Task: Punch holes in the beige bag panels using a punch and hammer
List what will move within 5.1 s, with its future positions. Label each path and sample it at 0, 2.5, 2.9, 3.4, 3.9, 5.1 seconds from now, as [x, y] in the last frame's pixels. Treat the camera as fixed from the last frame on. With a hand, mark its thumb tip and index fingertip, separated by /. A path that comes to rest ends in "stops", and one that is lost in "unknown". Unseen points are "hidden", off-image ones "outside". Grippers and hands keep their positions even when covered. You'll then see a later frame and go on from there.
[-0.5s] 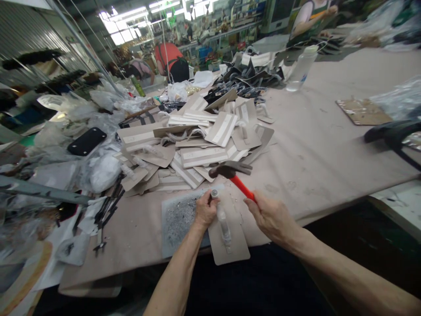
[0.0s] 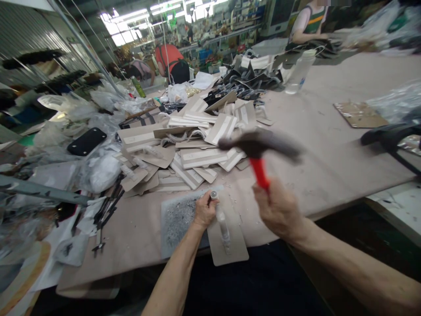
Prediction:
red and black claw hammer: [261, 174] [258, 209] [258, 209] [258, 209] [258, 209] [231, 194]
metal hole punch: [213, 196] [188, 201] [187, 200] [185, 198] [201, 192] [207, 196]
beige bag panel with handle: [243, 133] [242, 133] [232, 162] [214, 222] [216, 225] [218, 230]
left hand: [216, 200]/[217, 196] [190, 202]/[189, 198] [192, 202]/[190, 199] [191, 198]/[187, 195] [206, 194]/[206, 192] [210, 200]/[211, 196]
right hand: [247, 195]/[253, 201] [233, 132]/[239, 127] [232, 161]/[233, 155] [218, 225]/[216, 208] [214, 226]/[213, 210] [233, 197]/[237, 200]

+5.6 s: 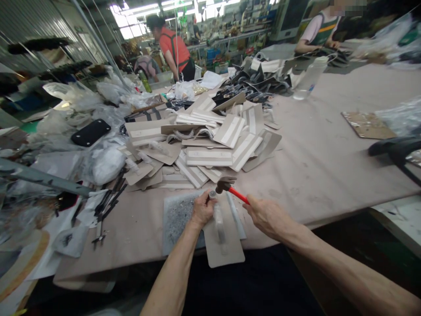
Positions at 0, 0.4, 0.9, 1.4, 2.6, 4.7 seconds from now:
red and black claw hammer: [242, 198] [257, 201] [265, 213] [265, 213] [265, 213] [290, 168]
beige bag panel with handle: [222, 231] [222, 231] [221, 230] [227, 229] [224, 224] [236, 233]
left hand: [214, 202]/[216, 197] [215, 202]/[215, 198] [216, 194]/[214, 190] [212, 195]/[207, 189] [215, 194]/[212, 191] [221, 201]/[222, 198]
right hand: [245, 207]/[248, 210] [242, 213]/[235, 202] [220, 227]/[216, 223] [235, 227]/[228, 222] [218, 218]/[225, 205] [265, 189]/[263, 197]

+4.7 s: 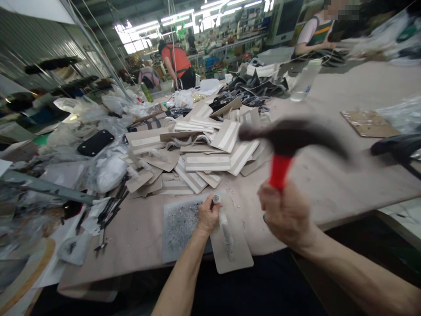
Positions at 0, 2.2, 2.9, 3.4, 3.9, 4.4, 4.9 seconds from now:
red and black claw hammer: [280, 171] [262, 212] stops
metal hole punch: [216, 200] [198, 203] [196, 207] [191, 207] [187, 206] [199, 194] [206, 192]
beige bag panel with handle: [208, 162] [208, 162] [199, 166] [204, 176] [210, 188] [221, 230] [218, 230]
left hand: [219, 204]/[220, 201] [201, 208]/[199, 203] [201, 208]/[201, 204] unknown
right hand: [257, 192]/[257, 200] [192, 206]/[193, 204] [195, 155]/[198, 155] unknown

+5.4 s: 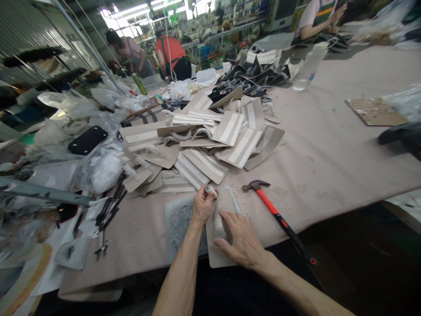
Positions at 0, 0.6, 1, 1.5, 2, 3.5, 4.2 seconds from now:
red and black claw hammer: [272, 210] [272, 210] [272, 210] [269, 207] [259, 165] [269, 207] [269, 207]
metal hole punch: [210, 190] [210, 191] [213, 193] [215, 196] [215, 194] [202, 184] [217, 195]
beige bag panel with handle: [224, 228] [227, 229] [228, 231] [228, 231] [228, 231] [230, 232] [238, 239]
left hand: [216, 192]/[213, 188] [216, 193]/[213, 189] [217, 197]/[215, 191] [217, 200]/[220, 194] [218, 200]/[220, 196] [210, 186]/[204, 181] [223, 198]/[221, 195]
right hand: [222, 236]/[220, 212] [225, 237]/[220, 214] [250, 216]/[252, 202] [264, 210]/[270, 215] [257, 183]/[265, 191] [227, 213]/[230, 206] [263, 213]/[267, 205]

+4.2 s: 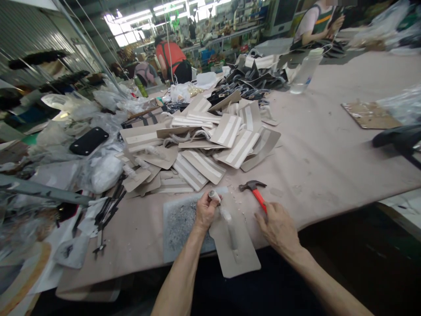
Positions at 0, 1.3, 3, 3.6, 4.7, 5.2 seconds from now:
red and black claw hammer: [263, 205] [306, 165] hidden [264, 208] stops
metal hole punch: [214, 196] [219, 201] [202, 208] [198, 204] [193, 202] [207, 197]
beige bag panel with handle: [239, 148] [239, 148] [239, 148] [239, 148] [226, 239] [226, 237]
left hand: [219, 198]/[218, 195] [223, 205]/[224, 202] [205, 210]/[203, 205] [204, 206]/[200, 201] [200, 203]/[197, 199] [212, 199]/[211, 196]
right hand: [258, 213]/[263, 206] [276, 190]/[276, 196] outside [252, 164]/[251, 168] [234, 212]/[222, 206] [250, 204]/[247, 195]

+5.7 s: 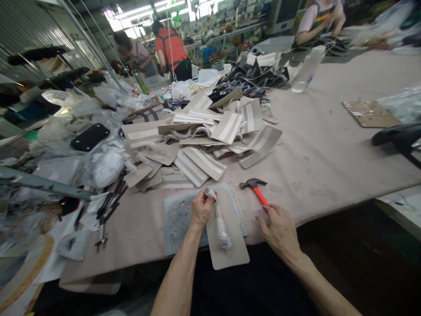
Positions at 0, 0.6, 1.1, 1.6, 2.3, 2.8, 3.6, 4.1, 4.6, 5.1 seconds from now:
red and black claw hammer: [264, 204] [267, 212] [265, 166] [253, 201] [262, 208] stops
metal hole punch: [209, 193] [213, 196] [213, 195] [213, 196] [205, 188] [176, 167] [204, 190] [211, 190] [212, 191] [215, 193]
beige bag panel with handle: [226, 230] [226, 230] [226, 230] [226, 230] [223, 222] [226, 217] [228, 226] [229, 229] stops
left hand: [214, 195]/[214, 192] [216, 200]/[217, 195] [216, 200]/[218, 197] [216, 201]/[218, 197] [211, 188]/[208, 184] [186, 168]/[184, 167] [211, 194]/[208, 191] [216, 193]/[214, 189] [218, 193]/[217, 191] [220, 195]/[219, 193]
right hand: [259, 215]/[262, 208] [260, 206]/[260, 211] [261, 186]/[269, 194] [255, 208]/[261, 216] [222, 225]/[218, 226] [229, 226]/[223, 218] [218, 211]/[221, 198] [220, 212]/[224, 199] [221, 216]/[221, 210] [221, 218]/[222, 209]

